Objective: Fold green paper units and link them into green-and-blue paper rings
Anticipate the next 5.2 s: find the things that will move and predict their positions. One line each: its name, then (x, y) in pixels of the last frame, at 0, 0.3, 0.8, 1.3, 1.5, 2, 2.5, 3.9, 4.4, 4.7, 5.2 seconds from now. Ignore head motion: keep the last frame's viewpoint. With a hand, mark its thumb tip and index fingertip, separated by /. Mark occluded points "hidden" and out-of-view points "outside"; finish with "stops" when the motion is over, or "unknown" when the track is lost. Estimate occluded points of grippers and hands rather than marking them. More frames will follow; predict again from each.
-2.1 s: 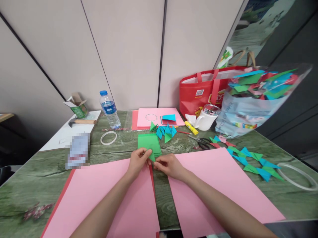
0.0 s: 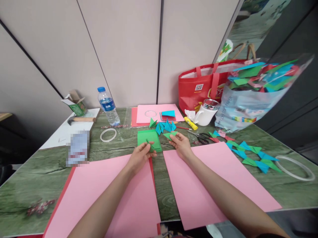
green folded paper unit: (169, 135) (168, 137) (167, 140) (164, 140) (165, 140) (166, 140) (166, 140) (165, 143) (165, 144) (167, 145) (168, 147)
left hand: (151, 145)/(153, 145) (154, 148)/(151, 148) (153, 147)/(153, 148) (155, 149)/(155, 149) (154, 148)/(154, 148) (153, 147)/(154, 148) (152, 146)/(154, 147) (157, 149)/(156, 150) (158, 151)/(157, 150) (154, 148)/(153, 148) (152, 148)/(152, 147)
right hand: (171, 136)/(173, 134) (170, 138)/(171, 133) (165, 143)/(165, 138) (165, 143)/(165, 141) (163, 145)/(163, 142) (163, 146)/(164, 142) (163, 146)/(164, 142) (161, 147)/(162, 143) (161, 147)/(162, 144) (162, 148)/(165, 143) (164, 149)/(167, 145)

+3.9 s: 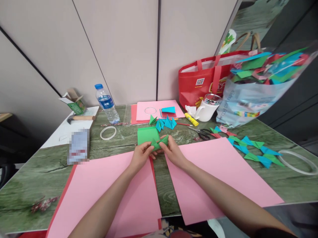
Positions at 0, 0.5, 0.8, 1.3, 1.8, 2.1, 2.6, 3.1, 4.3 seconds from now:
left hand: (157, 146)/(156, 147) (158, 148)/(157, 147) (153, 146)/(152, 145) (152, 145)/(151, 144) (153, 146)/(153, 143) (154, 146)/(154, 143) (155, 146)/(155, 145) (158, 150)/(158, 155) (156, 147)/(154, 153)
right hand: (160, 144)/(161, 140) (160, 144)/(161, 141) (162, 145)/(164, 140) (163, 145)/(166, 142) (163, 144)/(166, 140) (163, 142)/(166, 139) (163, 142)/(166, 139) (161, 143)/(162, 142) (159, 142)/(163, 149)

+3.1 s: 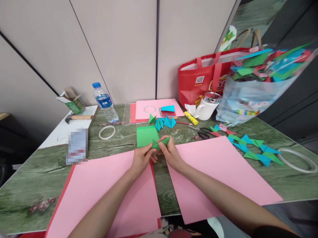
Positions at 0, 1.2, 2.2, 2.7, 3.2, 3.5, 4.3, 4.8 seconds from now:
green folded paper unit: (155, 144) (152, 145) (152, 145) (152, 145) (150, 155) (147, 153) (149, 148) (149, 148)
green folded paper unit: (165, 141) (159, 139) (160, 139) (159, 140) (155, 146) (150, 144) (154, 145) (154, 145)
left hand: (157, 149)/(157, 154) (155, 146)/(153, 153) (155, 148)/(152, 152) (155, 149)/(147, 153) (157, 148)/(154, 143) (153, 145)/(149, 136) (152, 143)/(154, 144) (153, 144)/(153, 145)
right hand: (160, 143)/(162, 141) (159, 142)/(162, 148) (158, 143)/(163, 148) (158, 143)/(164, 149) (157, 144)/(158, 145) (167, 136)/(164, 134) (157, 140)/(162, 147) (158, 140)/(161, 147)

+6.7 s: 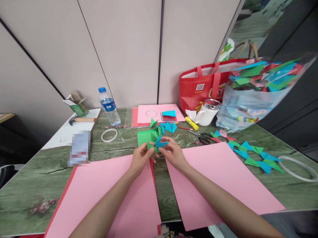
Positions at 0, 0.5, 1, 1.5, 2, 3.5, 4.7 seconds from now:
blue folded paper unit: (160, 142) (160, 140) (160, 149) (164, 142) (165, 142) (166, 142) (160, 146)
left hand: (156, 148)/(156, 146) (152, 147)/(154, 143) (154, 149)/(157, 146) (153, 148)/(156, 144) (155, 149)/(158, 148) (154, 149)/(158, 147) (156, 150)/(149, 135)
right hand: (160, 149)/(161, 151) (163, 146)/(167, 143) (164, 149)/(164, 151) (165, 144)/(166, 141) (165, 145)/(166, 141) (165, 146)/(167, 138) (164, 146)/(164, 137)

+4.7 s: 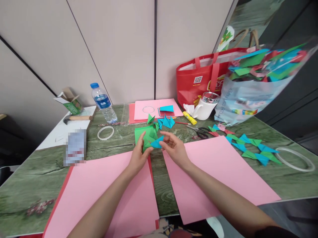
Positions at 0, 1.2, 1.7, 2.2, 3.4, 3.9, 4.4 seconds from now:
green folded paper unit: (148, 143) (150, 145) (150, 146) (148, 148) (146, 151) (139, 147) (140, 148)
green folded paper unit: (153, 134) (153, 134) (153, 134) (153, 134) (153, 134) (153, 135) (152, 143)
blue folded paper unit: (157, 143) (156, 146) (157, 145) (158, 145) (153, 147) (142, 138) (143, 139)
left hand: (153, 147)/(145, 132) (154, 153)/(150, 135) (156, 153)/(151, 135) (155, 152)/(155, 144) (157, 151)/(159, 155) (146, 141)/(147, 140) (147, 142)/(148, 142)
right hand: (161, 142)/(160, 133) (157, 147)/(157, 141) (157, 148)/(157, 146) (157, 147)/(156, 146) (156, 147)/(157, 145) (160, 144)/(152, 139) (160, 148)/(152, 148)

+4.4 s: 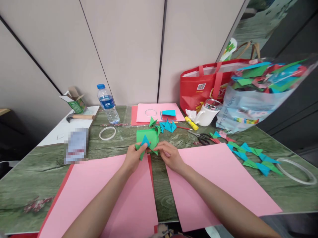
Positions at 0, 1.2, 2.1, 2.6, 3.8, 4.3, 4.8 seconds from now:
green folded paper unit: (154, 145) (164, 145) (164, 143) (165, 144) (167, 142) stops
blue folded paper unit: (145, 141) (148, 143) (150, 146) stops
left hand: (149, 144)/(150, 145) (146, 140)/(151, 149) (146, 139)/(153, 152) stops
right hand: (161, 151)/(154, 151) (160, 149)/(162, 141) (160, 148)/(162, 143) (161, 148)/(163, 143) stops

